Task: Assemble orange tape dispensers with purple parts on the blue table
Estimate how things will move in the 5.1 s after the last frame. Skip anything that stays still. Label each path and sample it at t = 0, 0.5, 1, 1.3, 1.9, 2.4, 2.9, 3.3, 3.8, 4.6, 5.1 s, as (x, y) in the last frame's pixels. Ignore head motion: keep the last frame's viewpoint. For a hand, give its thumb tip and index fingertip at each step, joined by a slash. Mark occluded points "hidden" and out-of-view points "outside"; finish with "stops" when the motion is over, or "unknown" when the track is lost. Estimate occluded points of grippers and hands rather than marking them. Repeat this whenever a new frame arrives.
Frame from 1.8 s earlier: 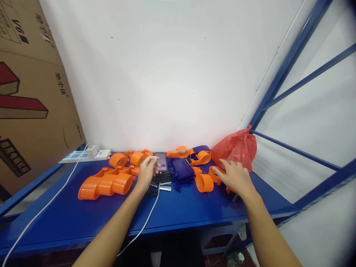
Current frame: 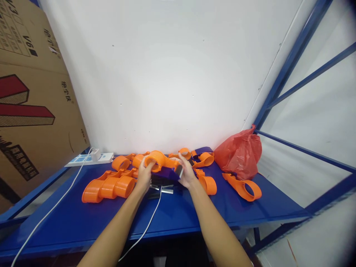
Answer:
orange tape dispenser: (208, 184) (208, 184) (208, 184) (208, 184) (208, 184) (208, 184) (208, 184) (208, 184) (208, 184) (206, 174) (216, 180)
orange tape dispenser: (160, 161) (173, 165) (165, 179) (165, 179) (163, 183) (164, 183) (159, 183) (156, 180) (160, 182) (163, 186) (164, 184)
purple plastic flap: (167, 174) hidden hidden hidden hidden hidden (169, 167) (181, 165) (181, 168) (185, 170) hidden
black plastic clip: (179, 171) (184, 151) (165, 155) (164, 155) (164, 159) (164, 159) (158, 156) (155, 155) (161, 157) (167, 161) (163, 159)
left hand: (155, 159)/(153, 157) (150, 171)/(163, 166) (161, 162)/(161, 158) (161, 161)/(161, 158) (163, 161)/(165, 157) (164, 161)/(165, 157) (155, 157)/(159, 162) (150, 155)/(153, 163) (158, 158)/(160, 161) (165, 162)/(166, 162) (163, 161)/(165, 158)
right hand: (178, 152)/(169, 160) (178, 157)/(177, 153) (168, 164)/(169, 161) (169, 163)/(169, 164) (170, 168)/(169, 171) (171, 167)/(170, 173) (169, 166)/(168, 170) (185, 160)/(185, 151) (186, 163)/(182, 156) (205, 166)/(205, 164) (169, 164)/(167, 158)

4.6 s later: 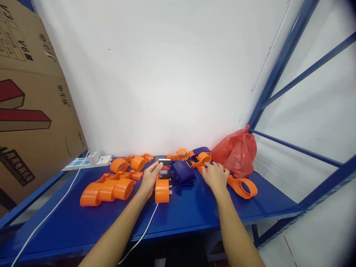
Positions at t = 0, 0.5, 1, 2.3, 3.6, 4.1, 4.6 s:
orange tape dispenser: (204, 173) (213, 179) stops
right hand: (202, 166)/(203, 164) (167, 165)/(165, 159) (169, 166)/(167, 160) (168, 167)/(167, 159) (170, 169)/(165, 158) (170, 170)/(165, 160) (169, 169)/(167, 166)

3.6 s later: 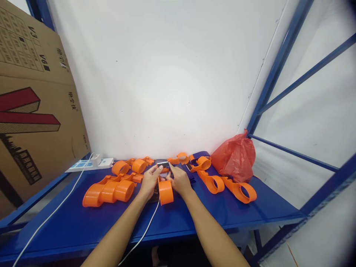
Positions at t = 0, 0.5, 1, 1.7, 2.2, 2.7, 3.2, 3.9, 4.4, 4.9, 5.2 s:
orange tape dispenser: (165, 188) (164, 189) (161, 192) (161, 186) (162, 186) (161, 190) (162, 191) (162, 189) (152, 183) (155, 182) (158, 176)
black plastic clip: (162, 164) (162, 165) (164, 168) (173, 184) (180, 197) (175, 187) stops
small metal blade: hidden hidden hidden (160, 164) (161, 163) (164, 165) (165, 166) (166, 164) (172, 177) hidden hidden
left hand: (163, 166)/(165, 165) (163, 165)/(164, 166) (163, 167)/(163, 169) (159, 164)/(158, 170) (160, 163)/(160, 169) (164, 165)/(165, 169) (165, 166)/(166, 168) (163, 165)/(159, 166) (150, 160)/(151, 166) unknown
right hand: (170, 173)/(165, 161) (170, 173)/(165, 163) (169, 172)/(167, 169) (177, 170)/(174, 169) (184, 195)/(185, 185) (177, 190)/(173, 184) (177, 172)/(174, 170) (169, 163)/(168, 165) (172, 175)/(172, 177) (164, 182)/(161, 173) (157, 186)/(157, 168)

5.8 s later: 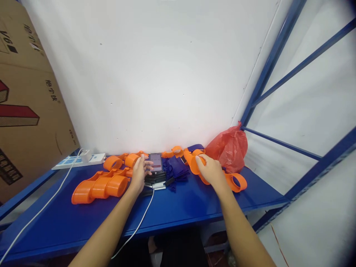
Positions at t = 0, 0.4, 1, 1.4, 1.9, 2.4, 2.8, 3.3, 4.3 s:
orange tape dispenser: (195, 161) (196, 170) (198, 176) stops
orange tape dispenser: (196, 156) (196, 156) (195, 158) (194, 152) (164, 153) (154, 178) (157, 179) (158, 179) (148, 180)
black plastic clip: hidden hidden (184, 160) (186, 156) (149, 150) (155, 155) (160, 155) (158, 156) (151, 153)
left hand: (144, 154)/(147, 158) (148, 155)/(149, 158) (148, 156)/(149, 158) (149, 156)/(151, 159) (156, 162)/(154, 151) (151, 158)/(154, 158) (155, 160)/(157, 156) (156, 160)/(157, 154) (147, 157)/(150, 162)
right hand: (196, 159)/(196, 158) (194, 166)/(197, 168) (193, 150)/(200, 147) (194, 149)/(201, 144) (166, 146)/(173, 147) (160, 161)/(159, 164) (163, 163)/(160, 163) (164, 162)/(158, 163) (168, 162)/(167, 152)

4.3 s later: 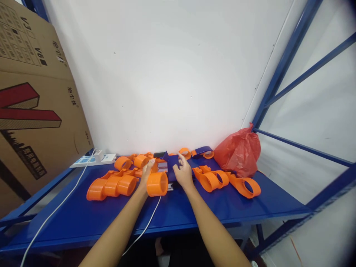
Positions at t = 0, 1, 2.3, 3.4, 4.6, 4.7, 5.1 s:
orange tape dispenser: (157, 180) (162, 182) (166, 185) (164, 183) (165, 187) stops
purple plastic flap: (174, 163) (184, 169) hidden hidden hidden hidden hidden
black plastic clip: (160, 154) (166, 158) (166, 161) stops
left hand: (155, 157)/(158, 163) (163, 161)/(165, 163) (166, 162)/(167, 163) (164, 160)/(164, 162) (167, 163)/(166, 165) stops
right hand: (176, 163)/(175, 154) (204, 159)/(200, 152) (171, 167)/(169, 158) (171, 170)/(166, 159) (171, 169)/(169, 161) (172, 169)/(168, 163) (179, 163)/(175, 161)

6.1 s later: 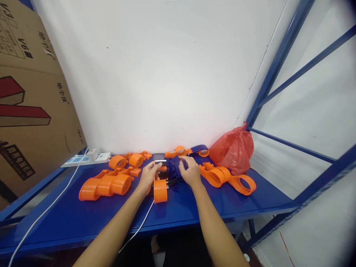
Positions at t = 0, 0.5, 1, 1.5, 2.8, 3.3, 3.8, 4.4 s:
orange tape dispenser: (160, 186) (157, 184) (148, 178) (156, 183) (160, 186) (148, 178) (143, 175) (157, 171)
black plastic clip: (161, 163) (168, 161) (164, 178) hidden hidden hidden hidden hidden
small metal blade: hidden (158, 159) (158, 159) (157, 159) (166, 162) (177, 155) hidden hidden
left hand: (162, 163)/(161, 165) (158, 159)/(159, 162) (148, 155)/(151, 154) (157, 159)/(156, 164) (167, 166)/(166, 163) (151, 156)/(150, 158) (140, 152)/(142, 158) (148, 154)/(145, 155)
right hand: (181, 162)/(178, 159) (172, 166)/(170, 163) (163, 181)/(162, 178) (165, 172)/(165, 173) (171, 163)/(171, 165) (180, 156)/(180, 160) (156, 184)/(156, 187) (157, 182)/(158, 162)

